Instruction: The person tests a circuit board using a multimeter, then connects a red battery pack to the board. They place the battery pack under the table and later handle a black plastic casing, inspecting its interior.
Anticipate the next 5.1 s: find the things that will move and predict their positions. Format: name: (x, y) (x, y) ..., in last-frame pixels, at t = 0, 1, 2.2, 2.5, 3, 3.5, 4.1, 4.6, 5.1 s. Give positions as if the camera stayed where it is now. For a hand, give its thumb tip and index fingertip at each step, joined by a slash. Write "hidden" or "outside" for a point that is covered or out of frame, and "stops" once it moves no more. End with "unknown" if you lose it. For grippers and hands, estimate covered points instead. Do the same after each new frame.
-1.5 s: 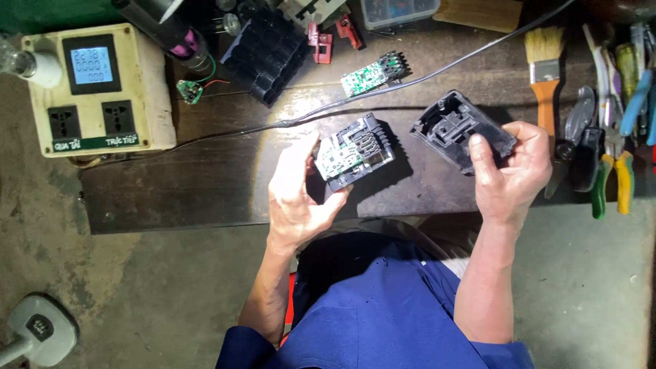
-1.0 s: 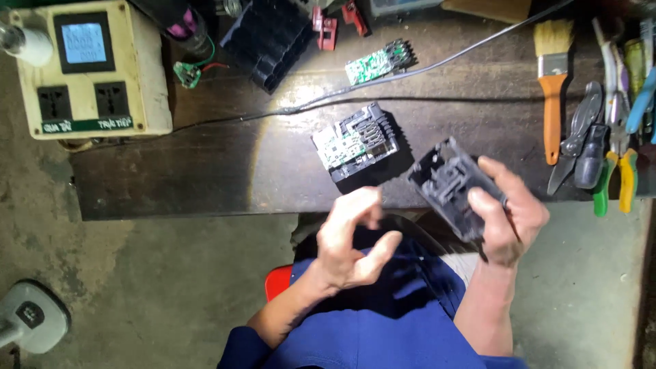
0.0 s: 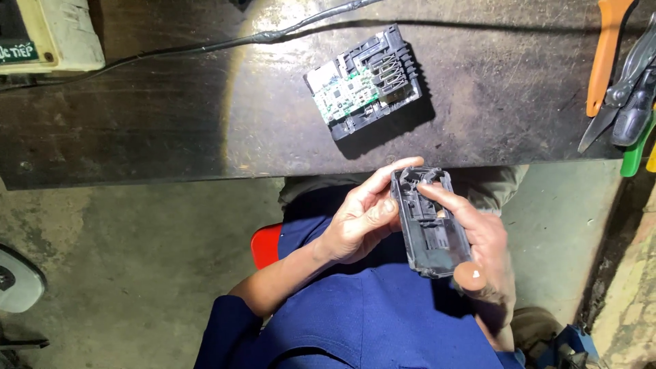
black plastic battery casing: (430, 221) (424, 218) (420, 224) (411, 237) (404, 232) (398, 242) (395, 241) (393, 243) (391, 238)
left hand: (397, 201)/(417, 158) (394, 202)/(418, 160) (387, 206)/(418, 166) (385, 205)/(417, 179) (374, 199)/(398, 196) (371, 208)/(369, 213) (375, 206)/(383, 212) (373, 209)/(379, 211) (372, 203)/(379, 211)
right hand: (473, 273)/(429, 183) (472, 279)/(424, 195) (434, 279)/(450, 175) (425, 210)/(439, 180) (408, 206)/(415, 188) (398, 201)/(409, 193) (391, 204)/(396, 202) (388, 204)/(391, 203) (390, 202)/(388, 201)

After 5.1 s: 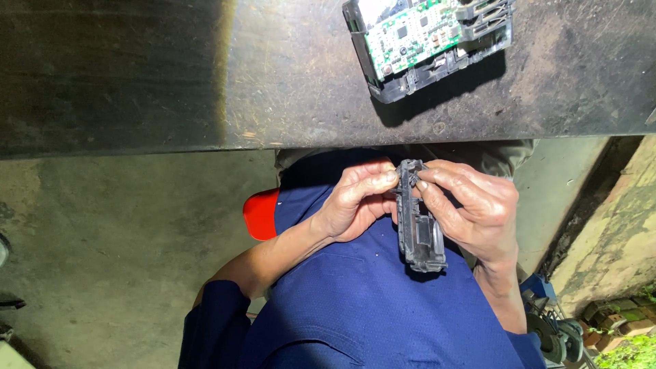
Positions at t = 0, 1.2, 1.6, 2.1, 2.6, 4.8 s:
black plastic battery casing: (419, 217) (384, 225) (384, 230) (382, 229) (390, 230) (330, 199)
left hand: (396, 176)/(403, 184) (403, 197)/(408, 191) (406, 195)/(403, 190) (402, 194)/(399, 189) (405, 198)/(406, 195) (308, 168)/(301, 147)
right hand: (423, 177)/(421, 176) (415, 197)/(424, 191) (410, 200)/(416, 192) (414, 203)/(413, 200) (411, 209)/(429, 203) outside

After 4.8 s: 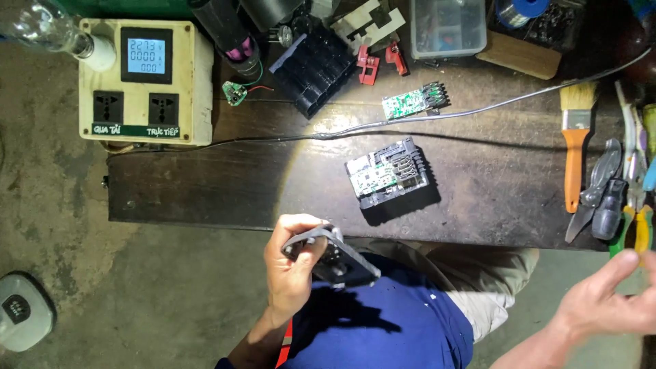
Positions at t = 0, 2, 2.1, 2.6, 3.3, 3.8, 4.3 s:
black plastic battery casing: (332, 258) (528, 148) (524, 150) (507, 150) (502, 155) (500, 156) (514, 160)
black power plug with cord: hidden outside outside (111, 86) (120, 80) (122, 95) (153, 99)
left hand: (321, 237)/(319, 227) outside outside (125, 87)/(118, 106) (132, 75)/(132, 101) (135, 94)/(140, 123) (384, 221)/(337, 162)
right hand: (637, 252)/(637, 257) (552, 192)/(545, 178) (551, 176)/(537, 177) (532, 172)/(521, 184) (527, 173)/(523, 189) (522, 171)/(512, 191) (535, 179)/(565, 175)

